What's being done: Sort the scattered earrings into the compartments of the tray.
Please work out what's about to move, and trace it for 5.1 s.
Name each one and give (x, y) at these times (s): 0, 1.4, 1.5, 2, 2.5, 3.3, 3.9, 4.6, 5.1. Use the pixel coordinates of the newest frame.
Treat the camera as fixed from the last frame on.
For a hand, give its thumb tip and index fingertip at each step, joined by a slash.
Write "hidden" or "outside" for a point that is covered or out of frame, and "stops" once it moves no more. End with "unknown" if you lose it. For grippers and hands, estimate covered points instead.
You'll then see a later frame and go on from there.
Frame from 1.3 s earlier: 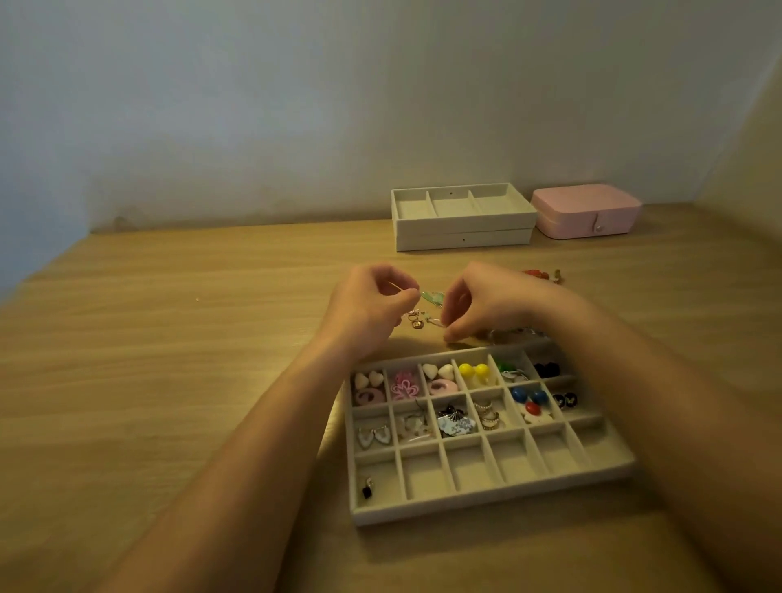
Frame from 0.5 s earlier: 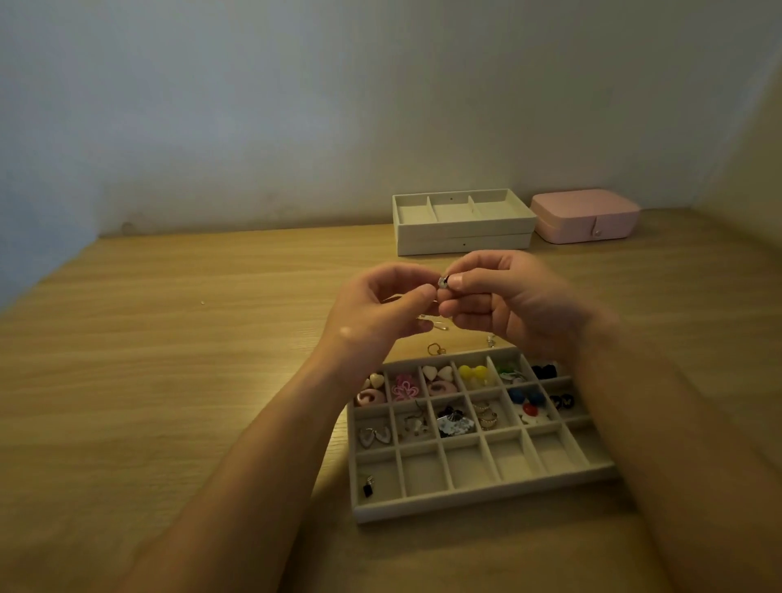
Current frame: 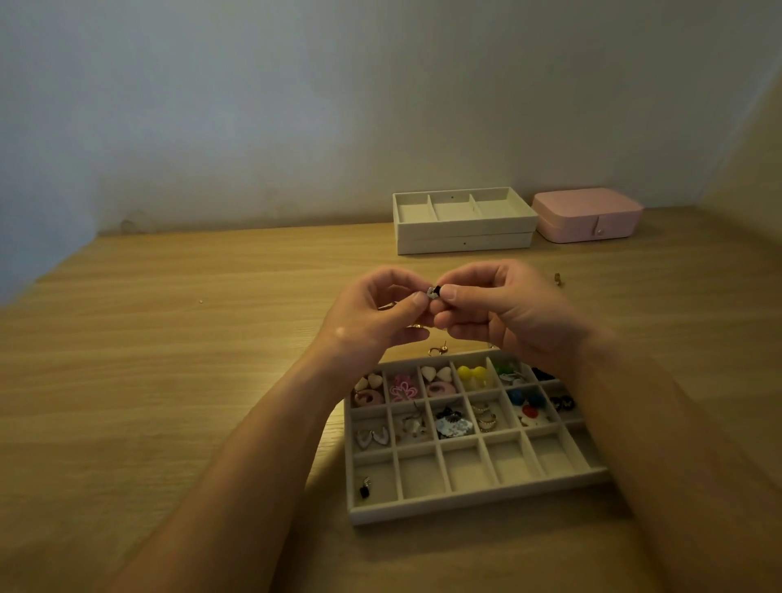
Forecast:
black square drop earring: (434, 292) (394, 325) (383, 328) (371, 404) (366, 446) (376, 457) (380, 477) (388, 484) (386, 490)
left hand: (425, 300)/(432, 294) (391, 321)/(387, 302) (385, 336)/(374, 309) (369, 405)/(345, 395) (357, 445)/(306, 444) (368, 447)/(311, 463) (344, 431)/(309, 437) (336, 409)/(326, 412) (337, 443)/(376, 457)
right hand: (447, 295)/(434, 290) (396, 318)/(389, 323) (387, 324)/(384, 329) (376, 392)/(364, 378) (377, 442)/(362, 434) (376, 444)/(373, 442) (378, 463)/(369, 467) (373, 460)/(361, 463) (397, 440)/(374, 463)

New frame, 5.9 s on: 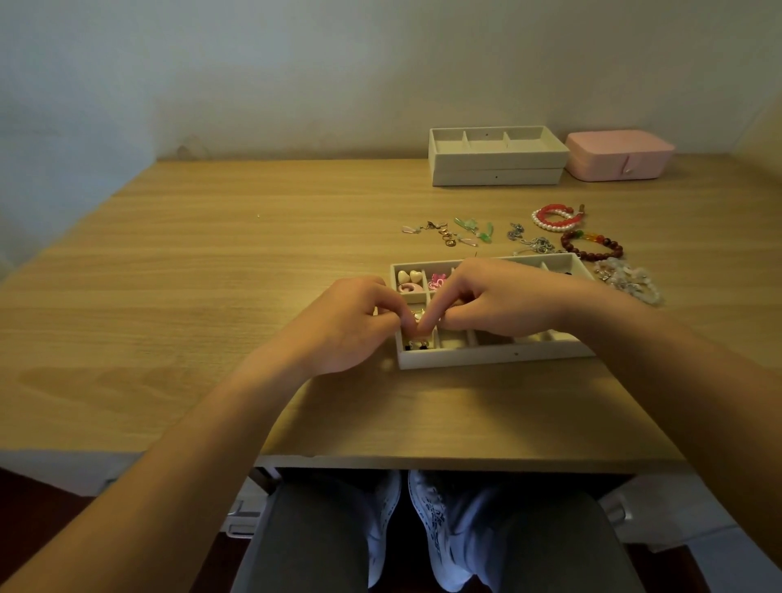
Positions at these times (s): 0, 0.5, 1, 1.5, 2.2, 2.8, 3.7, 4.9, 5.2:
black square drop earring: (424, 345) (368, 356) stops
gold hoop earring with black stone: hidden hidden (472, 256) (472, 256) (477, 251) (461, 221) (455, 215) (393, 299) (384, 316)
left hand: (396, 319)/(420, 331) (390, 303)/(415, 307) (378, 315)/(386, 275) (395, 254)/(392, 261) (434, 221)/(434, 223) (464, 245)/(454, 232) (449, 230)/(455, 223) (389, 303)/(386, 317) (385, 300)/(384, 313)
right hand: (436, 313)/(412, 332) (435, 293)/(418, 313) (502, 238)/(487, 244) (495, 259)/(490, 267) (469, 245)/(467, 247) (463, 216)/(448, 225) (455, 221)/(455, 211) (404, 287)/(395, 285) (387, 315)/(383, 307)

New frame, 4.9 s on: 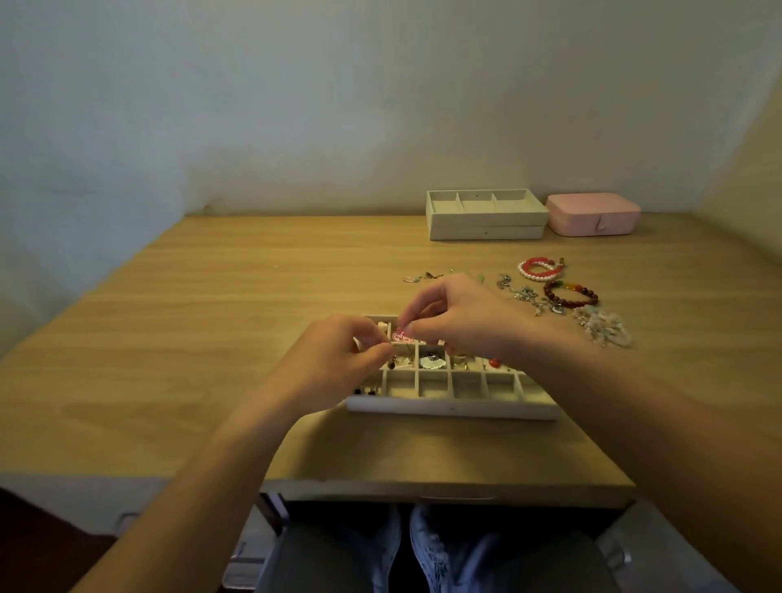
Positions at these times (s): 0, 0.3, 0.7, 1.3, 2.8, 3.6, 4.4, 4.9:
gold hoop earring with black stone: (397, 341) (389, 355) (394, 345) (390, 370) (404, 394) stops
left hand: (393, 344)/(390, 356) (390, 342)/(389, 353) (392, 337)/(392, 350) (394, 374)/(390, 380) (364, 368)/(365, 357) (392, 305)/(392, 306) (411, 279)/(415, 266) (428, 276)/(433, 269)
right hand: (406, 331)/(399, 329) (392, 355)/(388, 347) (398, 352)/(394, 346) (395, 368)/(388, 366) (415, 367)/(406, 382) (464, 263)/(452, 267) (448, 278)/(440, 270) (445, 284)/(423, 275)

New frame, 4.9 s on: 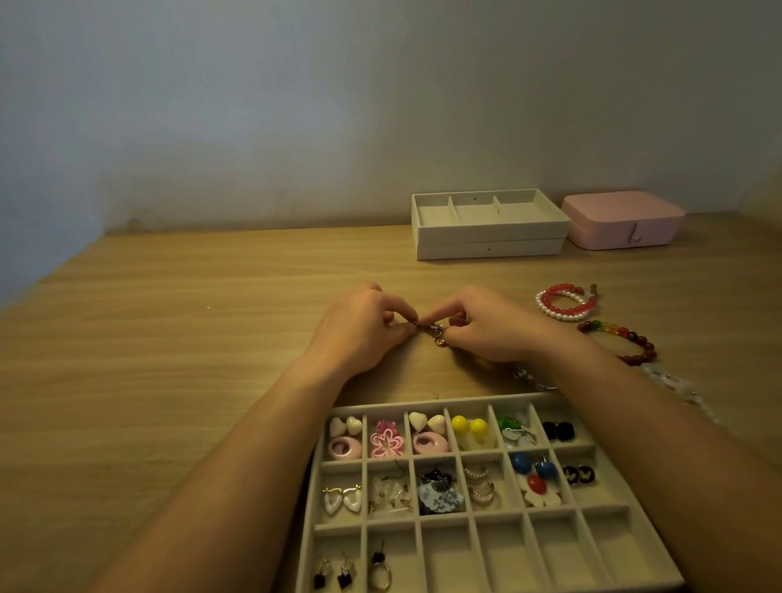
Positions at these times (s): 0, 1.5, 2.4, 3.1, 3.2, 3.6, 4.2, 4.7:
gold hoop earring with black stone: (424, 326) (450, 339) (450, 339) (450, 339) (450, 339) (459, 344) (469, 350) (458, 325)
gold heart earring: (440, 340) (440, 340) (440, 340) (450, 300) (449, 291) (438, 299) (433, 346) (427, 348)
thin earring with pale green bead: hidden (390, 318) hidden (399, 336) stops
left hand: (415, 320)/(421, 308) (390, 293)/(396, 294) (430, 328)/(445, 322) (441, 290)/(447, 293) (439, 284)/(444, 288) (425, 289)/(430, 292) (434, 334)/(440, 331) (437, 307)/(441, 308)
right hand: (440, 330)/(409, 317) (440, 315)/(424, 306) (464, 331)/(455, 324) (462, 301)/(438, 308) (455, 299)/(427, 310) (433, 288)/(427, 320) (456, 345)/(449, 339) (447, 314)/(444, 316)

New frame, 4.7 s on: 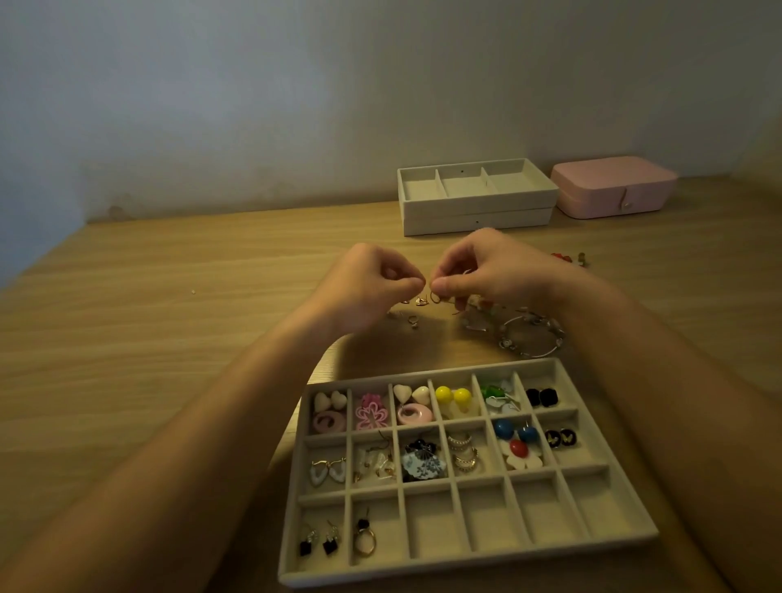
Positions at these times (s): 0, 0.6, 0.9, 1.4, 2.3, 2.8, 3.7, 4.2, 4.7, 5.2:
gold hoop earring with black stone: (435, 295) (396, 275) (404, 309) (356, 439) (367, 513) (363, 534) (374, 539) (374, 536) (386, 521) (384, 541)
left hand: (421, 282)/(426, 282) (387, 272)/(398, 275) (391, 309)/(401, 292) (371, 401)/(387, 399) (374, 469)/(364, 457) (382, 495)/(344, 468) (330, 481)/(355, 495) (327, 481)/(352, 488) (328, 480)/(354, 489) (323, 494)/(377, 489)
right hand: (431, 288)/(428, 290) (411, 272)/(398, 267) (413, 292)/(402, 286) (381, 378)/(368, 377) (384, 445)/(370, 437) (375, 498)/(362, 480) (387, 496)/(358, 519) (373, 492)/(353, 514) (388, 495)/(368, 511) (395, 513)/(355, 519)

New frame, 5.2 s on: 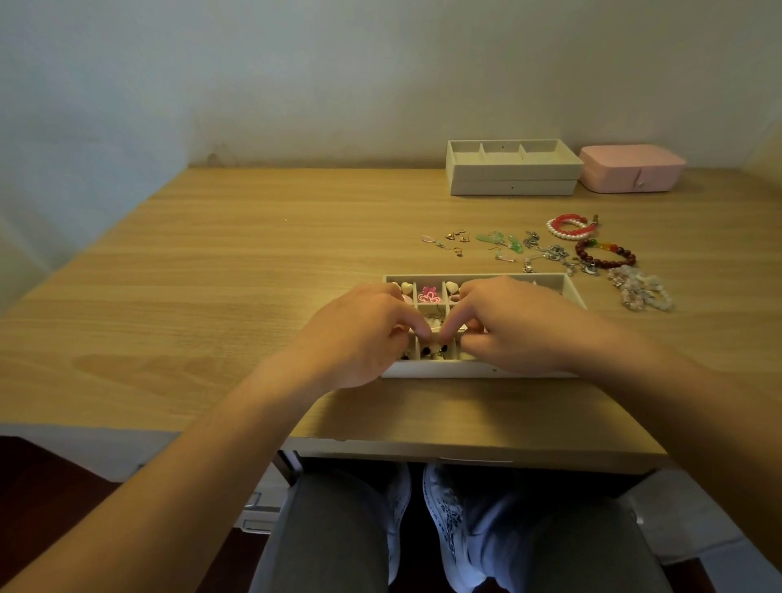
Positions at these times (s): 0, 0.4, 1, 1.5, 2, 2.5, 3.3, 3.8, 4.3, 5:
gold heart earring: (458, 252) (458, 252) (458, 252) (458, 252) (454, 252) (457, 241) (475, 209) (473, 219) (479, 223) (487, 216)
left hand: (403, 327)/(437, 331) (405, 325)/(437, 330) (407, 323)/(435, 332) (413, 272)/(424, 264) (426, 218)/(438, 214) (432, 218)/(441, 215) (467, 208)/(472, 203) (468, 212)/(466, 200) (467, 203)/(469, 206) (495, 233)/(484, 223)
right hand: (452, 334)/(423, 343) (458, 337)/(427, 345) (460, 323)/(433, 333) (469, 266)/(453, 270) (449, 248)/(450, 243) (458, 240)/(452, 240) (487, 205)/(476, 199) (478, 208)/(464, 212) (481, 216)/(471, 211) (488, 212)/(485, 212)

